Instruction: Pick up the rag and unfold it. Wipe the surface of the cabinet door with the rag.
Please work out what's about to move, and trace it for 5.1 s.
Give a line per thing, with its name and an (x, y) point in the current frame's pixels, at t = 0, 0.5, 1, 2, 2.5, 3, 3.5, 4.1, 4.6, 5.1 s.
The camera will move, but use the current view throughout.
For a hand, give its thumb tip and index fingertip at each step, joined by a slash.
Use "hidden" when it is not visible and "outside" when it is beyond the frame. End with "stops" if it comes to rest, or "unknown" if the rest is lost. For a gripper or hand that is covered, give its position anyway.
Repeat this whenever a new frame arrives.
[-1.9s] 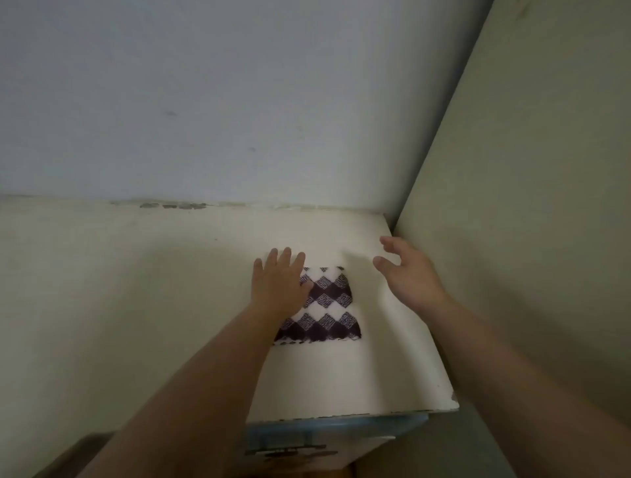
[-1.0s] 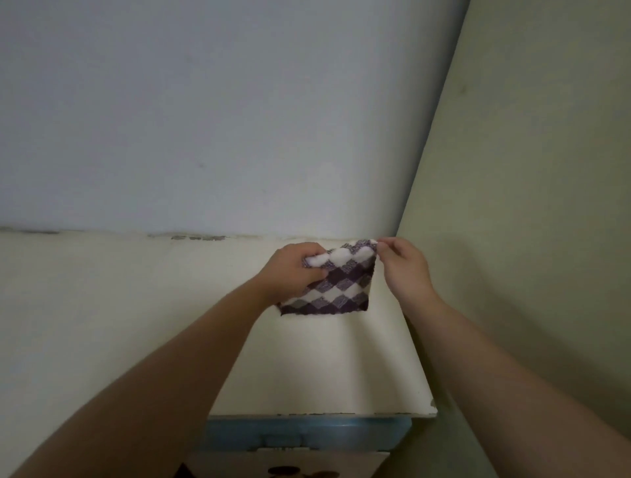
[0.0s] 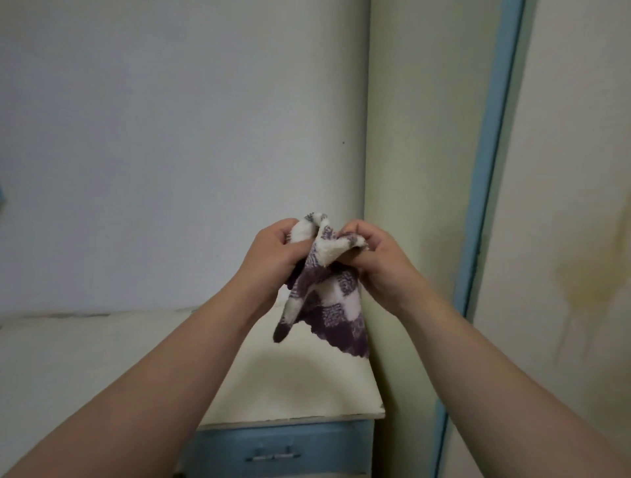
purple and white checkered rag: (323, 281) (467, 313) outside outside outside outside outside outside outside outside
left hand: (327, 244)/(316, 245) (345, 245)/(329, 230) (568, 231)/(567, 222) (558, 174)/(559, 180) (596, 209)/(598, 156) outside/(608, 85) outside outside outside outside
right hand: (327, 256)/(339, 250) (535, 259)/(541, 256) outside outside outside outside outside outside outside outside

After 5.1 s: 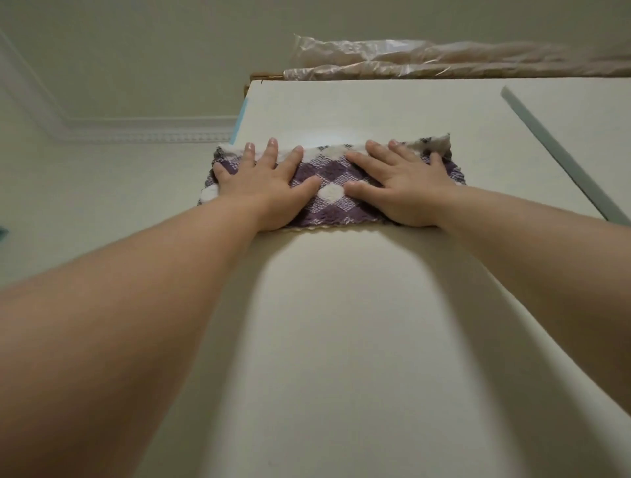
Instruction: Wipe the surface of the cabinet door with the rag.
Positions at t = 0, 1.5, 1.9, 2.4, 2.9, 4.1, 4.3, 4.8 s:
purple and white checkered rag: (332, 187) (326, 171) (402, 180) (491, 251) (499, 326) (340, 451) (450, 437) outside
left hand: (319, 178)/(302, 142) (313, 162)/(287, 128) (407, 173)/(375, 139) (505, 249)/(441, 190) (498, 328)/(431, 245) (329, 474)/(270, 331) (454, 453)/(377, 318) outside/(511, 463)
right hand: (345, 184)/(346, 148) (326, 162)/(335, 135) (409, 175)/(420, 141) (503, 252)/(505, 199) (503, 322)/(510, 253) (362, 474)/(382, 337) (475, 455)/(485, 335) outside

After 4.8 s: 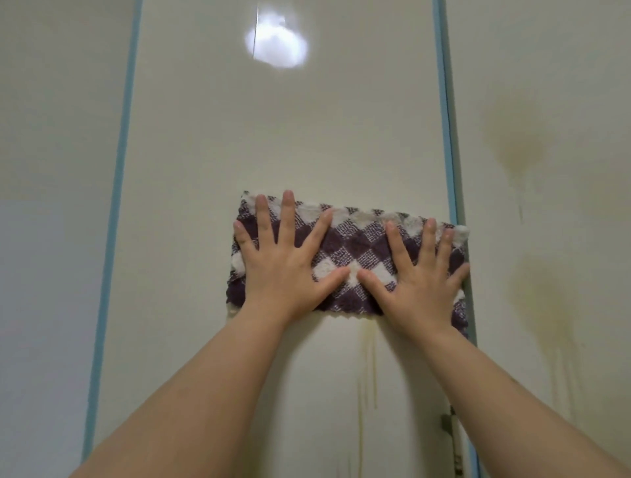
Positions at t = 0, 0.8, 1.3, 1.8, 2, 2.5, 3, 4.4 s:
purple and white checkered rag: (350, 261) (239, 317) (215, 387) (273, 407) (317, 411) (329, 445) (294, 462) outside
left hand: (347, 265)/(326, 209) (231, 318)/(202, 260) (200, 393)/(168, 333) (268, 410)/(238, 348) (312, 410)/(284, 350) (320, 449)/(293, 385) (279, 456)/(268, 396) outside/(303, 474)
right hand: (360, 271)/(393, 220) (249, 315)/(287, 266) (223, 385)/(255, 326) (294, 406)/(326, 346) (339, 409)/(370, 350) (348, 446)/(380, 387) (288, 430)/(345, 385) outside/(363, 469)

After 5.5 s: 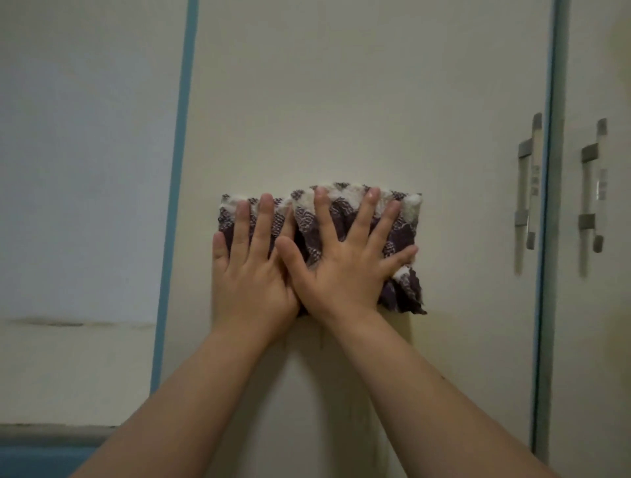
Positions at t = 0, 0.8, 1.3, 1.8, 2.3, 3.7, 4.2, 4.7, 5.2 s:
purple and white checkered rag: (321, 251) (230, 332) (381, 348) (477, 426) (351, 444) outside outside outside outside
left hand: (295, 255)/(282, 203) (204, 427)/(184, 374) (263, 424)/(225, 355) (252, 412)/(228, 358) outside/(184, 405) outside/(198, 442) outside/(199, 439) outside/(176, 466) outside
right hand: (279, 236)/(321, 184) (174, 342)/(190, 277) (345, 333)/(375, 284) (450, 410)/(496, 358) (305, 432)/(340, 370) outside/(325, 436) outside/(471, 461) outside outside

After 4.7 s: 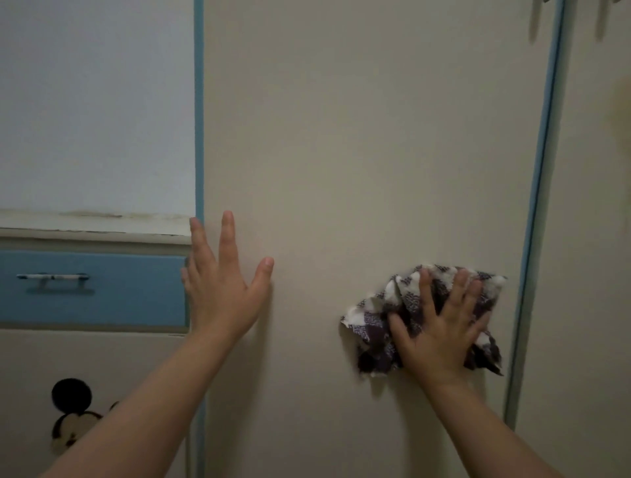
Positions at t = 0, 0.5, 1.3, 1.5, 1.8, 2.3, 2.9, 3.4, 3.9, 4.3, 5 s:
purple and white checkered rag: (429, 320) (297, 314) (283, 345) (318, 357) (412, 372) (469, 417) (382, 442) (257, 425) outside outside outside
left hand: (272, 255)/(225, 207) (258, 310)/(230, 257) (276, 336)/(239, 290) (283, 337)/(240, 296) (284, 341)/(241, 300) (275, 342)/(238, 300) (231, 380)/(194, 340) (209, 426)/(188, 375) (223, 473)/(206, 423) (243, 476)/(204, 433) (322, 454)/(296, 389)
right hand: (389, 309)/(427, 265) (252, 316)/(263, 268) (252, 367)/(233, 317) (292, 381)/(277, 332) (376, 381)/(379, 333) (431, 408)/(453, 366) (345, 441)/(363, 392) (222, 450)/(213, 398) outside/(201, 465) outside outside/(427, 472)

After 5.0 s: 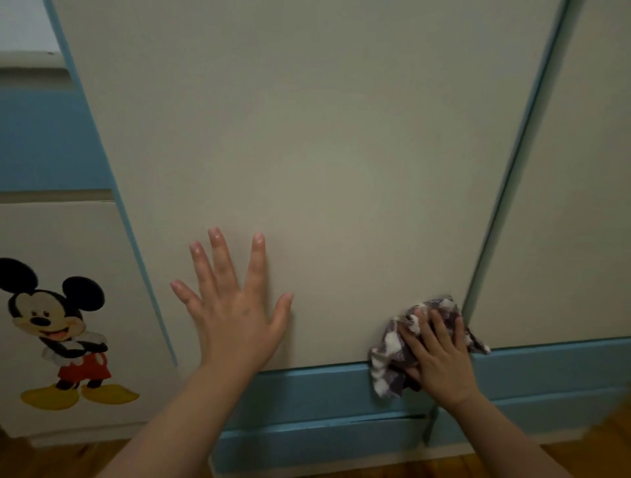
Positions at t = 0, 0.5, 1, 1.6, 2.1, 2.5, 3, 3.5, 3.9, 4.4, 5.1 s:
purple and white checkered rag: (424, 345) (433, 290) (439, 147) (343, 100) (485, 8) outside outside outside outside outside outside
left hand: (286, 294)/(253, 235) (298, 259)/(269, 198) (294, 212)/(262, 158) (276, 201)/(242, 133) (288, 162)/(257, 102) (280, 139)/(238, 45) (295, 101)/(263, 14) (316, 88)/(279, 25) (296, 31)/outside outside unknown
right hand: (397, 349)/(399, 309) (404, 277)/(454, 235) (394, 131)/(460, 73) (290, 109)/(297, 27) outside (219, 22)/outside outside outside outside outside unknown

